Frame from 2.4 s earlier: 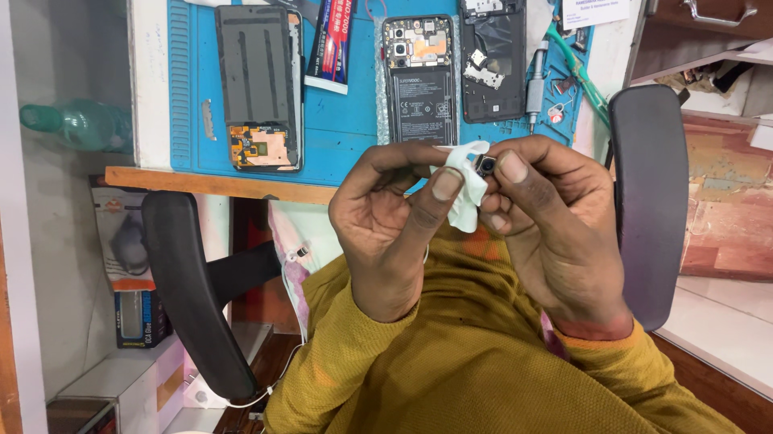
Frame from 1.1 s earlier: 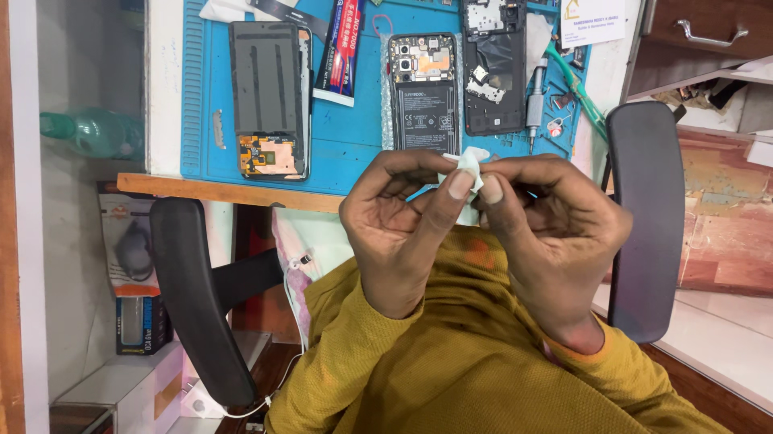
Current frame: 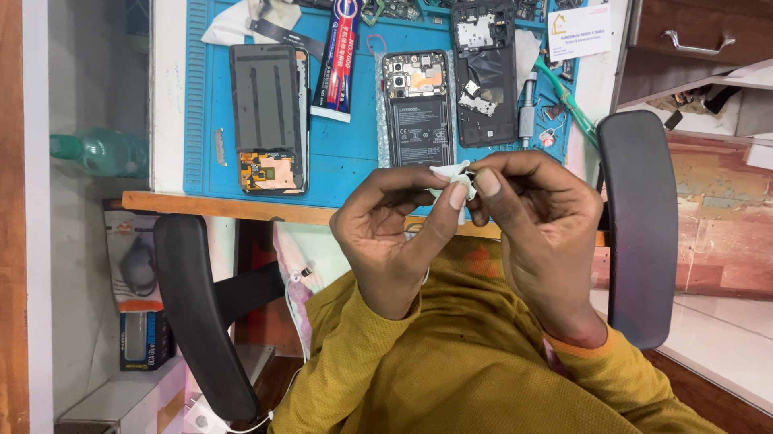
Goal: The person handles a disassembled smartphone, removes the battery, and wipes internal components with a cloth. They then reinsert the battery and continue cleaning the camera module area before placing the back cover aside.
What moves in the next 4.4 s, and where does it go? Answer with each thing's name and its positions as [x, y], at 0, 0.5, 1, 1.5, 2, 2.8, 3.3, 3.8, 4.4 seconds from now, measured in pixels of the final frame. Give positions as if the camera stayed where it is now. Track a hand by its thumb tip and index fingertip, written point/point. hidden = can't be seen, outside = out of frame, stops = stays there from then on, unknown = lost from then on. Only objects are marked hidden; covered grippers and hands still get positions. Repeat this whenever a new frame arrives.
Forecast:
small white cleaning cloth: [454, 181] [425, 121] outside outside outside outside outside outside hidden
tiny black camera module: [471, 177] [549, 115] [554, 99] [547, 107] [515, 135] [458, 138] [421, 63] stops
left hand: [455, 196]/[436, 178] [422, 118]/[405, 107] outside [519, 114]/[518, 84] [486, 150]/[492, 119] [441, 161]/[436, 132] [372, 104]/[377, 84] [377, 108]/[382, 87] [383, 117]/[385, 98]
right hand: [483, 177]/[477, 171] [569, 124]/[554, 124] [583, 103]/[554, 114] [579, 111]/[548, 116] [537, 150]/[542, 120] [478, 151]/[476, 124] [431, 66]/[430, 51] [434, 71]/[423, 56] [424, 61]/[429, 52]

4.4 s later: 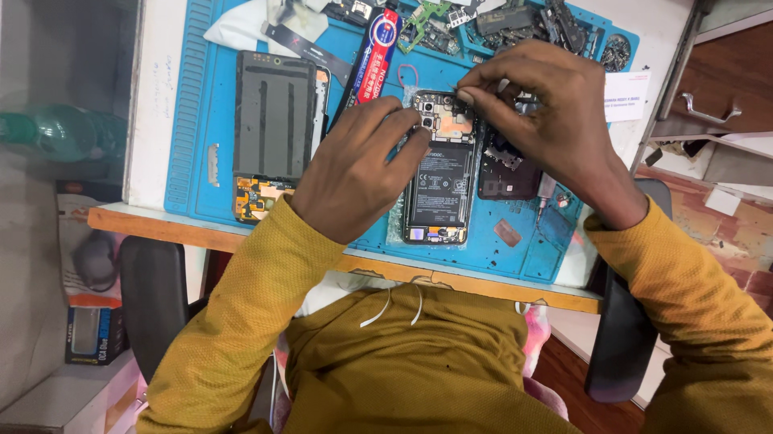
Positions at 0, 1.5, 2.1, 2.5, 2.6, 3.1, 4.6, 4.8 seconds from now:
tiny black camera module: [459, 96] [448, 103] [442, 102] [445, 101] [445, 102] hidden hidden hidden
left hand: [408, 155]/[415, 135] [437, 233]/[443, 218] [443, 250]/[439, 224] stops
right hand: [463, 96]/[471, 87] [462, 83]/[458, 68] [446, 94]/[448, 84] [447, 96]/[451, 84] [448, 97]/[453, 86] [444, 106]/[448, 87] [442, 98]/[448, 89] [441, 99]/[450, 93]

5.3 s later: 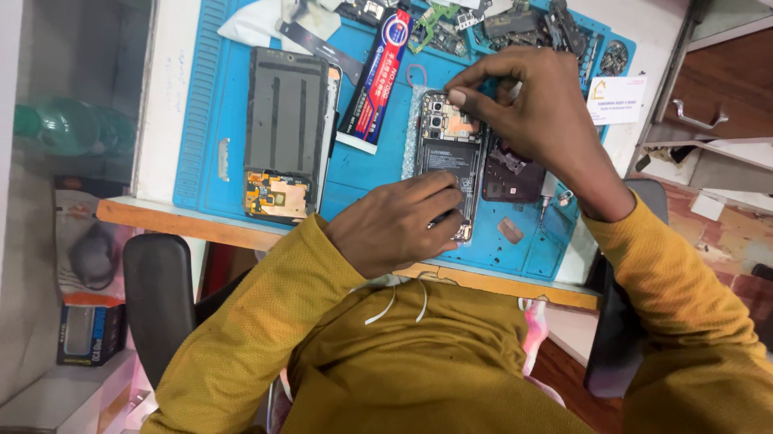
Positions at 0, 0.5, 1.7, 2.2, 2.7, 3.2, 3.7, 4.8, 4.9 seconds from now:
black motherboard cover with graphite flap: hidden hidden [527, 82] [527, 82] [527, 82] [527, 82] [527, 90] [570, 134] [576, 137]
left hand: [449, 249]/[443, 218] [450, 246]/[447, 213] [455, 247]/[454, 210] [453, 245]/[454, 211] [474, 211]/[474, 187] [505, 168]/[497, 115] stops
right hand: [454, 93]/[455, 82] [466, 92]/[456, 76] [562, 84]/[569, 45] [557, 91]/[569, 56] [555, 102]/[573, 54] [559, 106]/[562, 56] [553, 113]/[576, 56] [609, 102]/[606, 110] [612, 102]/[607, 109]

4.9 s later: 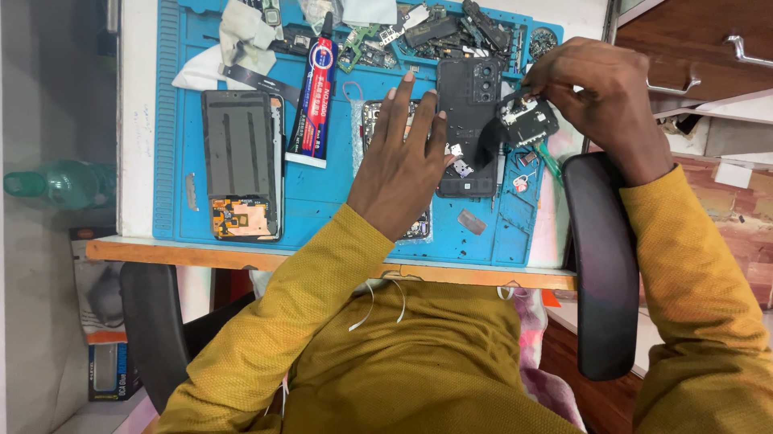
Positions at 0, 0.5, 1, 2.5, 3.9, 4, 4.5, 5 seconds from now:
black motherboard cover with graphite flap: [524, 122] [554, 136] [529, 158] [403, 121] [396, 118] [395, 120] [397, 127] [402, 141]
left hand: [454, 161]/[434, 115] [452, 162]/[433, 118] [454, 150]/[458, 134] [368, 152]/[358, 120] [396, 188]/[362, 116] [394, 188]/[361, 116] [390, 191]/[356, 127] [366, 147]/[370, 126]
right hand: [546, 83]/[541, 91] [566, 79]/[580, 99] [519, 93]/[533, 107] [420, 115]/[418, 90] [410, 119]/[417, 87] [408, 119]/[413, 84] [418, 130]/[428, 96] [419, 138]/[415, 101]

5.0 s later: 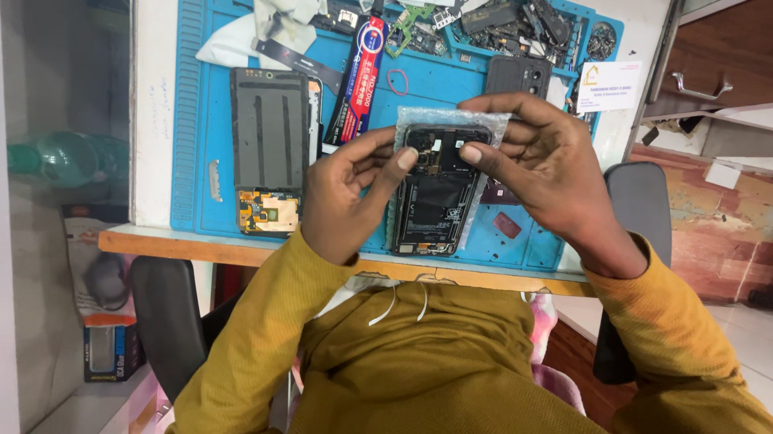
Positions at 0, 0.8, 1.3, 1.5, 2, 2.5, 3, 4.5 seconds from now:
opened smartphone with exposed battery and bubble wrap backing: [438, 189] [442, 195] [446, 204] [446, 206] [452, 212] [452, 212] [437, 208] [431, 200]
black motherboard cover with graphite flap: [444, 152] [448, 161] [451, 170] [452, 176] [459, 187] [475, 195] [442, 178] [433, 157]
left hand: [411, 159]/[412, 132] [410, 166]/[415, 143] [419, 171]/[420, 156] [421, 175]/[421, 155] [426, 188]/[425, 167] [432, 199]/[428, 177] [411, 185]/[408, 166] [400, 161]/[406, 159]
right hand: [470, 154]/[468, 111] [488, 158]/[478, 153] [482, 156]/[472, 141] [482, 160]/[476, 144] [482, 172]/[478, 153] [453, 187]/[471, 163] [459, 173]/[457, 142] [465, 152]/[447, 130]

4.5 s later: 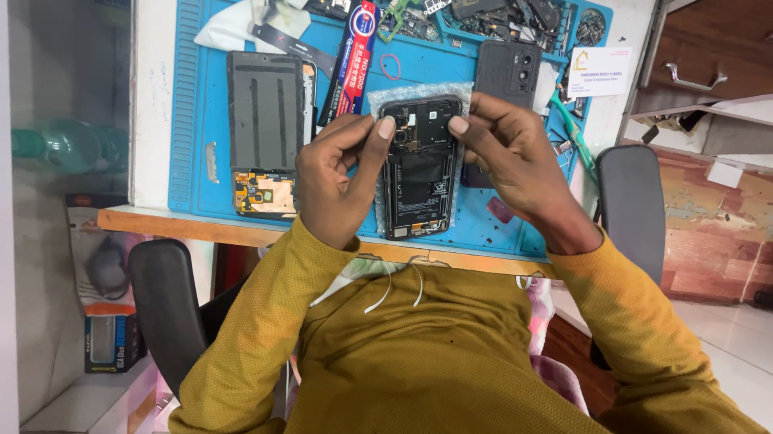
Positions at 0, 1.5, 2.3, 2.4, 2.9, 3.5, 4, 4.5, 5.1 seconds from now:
left hand: [388, 126]/[395, 128] [381, 121]/[390, 142] [389, 127]/[398, 126] [390, 127]/[399, 128] [398, 133]/[401, 139] [397, 136]/[398, 139] [391, 146]/[396, 113] [390, 146]/[395, 121] [389, 131]/[401, 130]
right hand: [453, 121]/[436, 103] [447, 125]/[431, 107] [457, 114]/[441, 108] [455, 113]/[442, 114] [449, 122]/[440, 113] [452, 120]/[442, 110] [440, 139]/[432, 104] [435, 142]/[427, 104] [445, 120]/[433, 113]

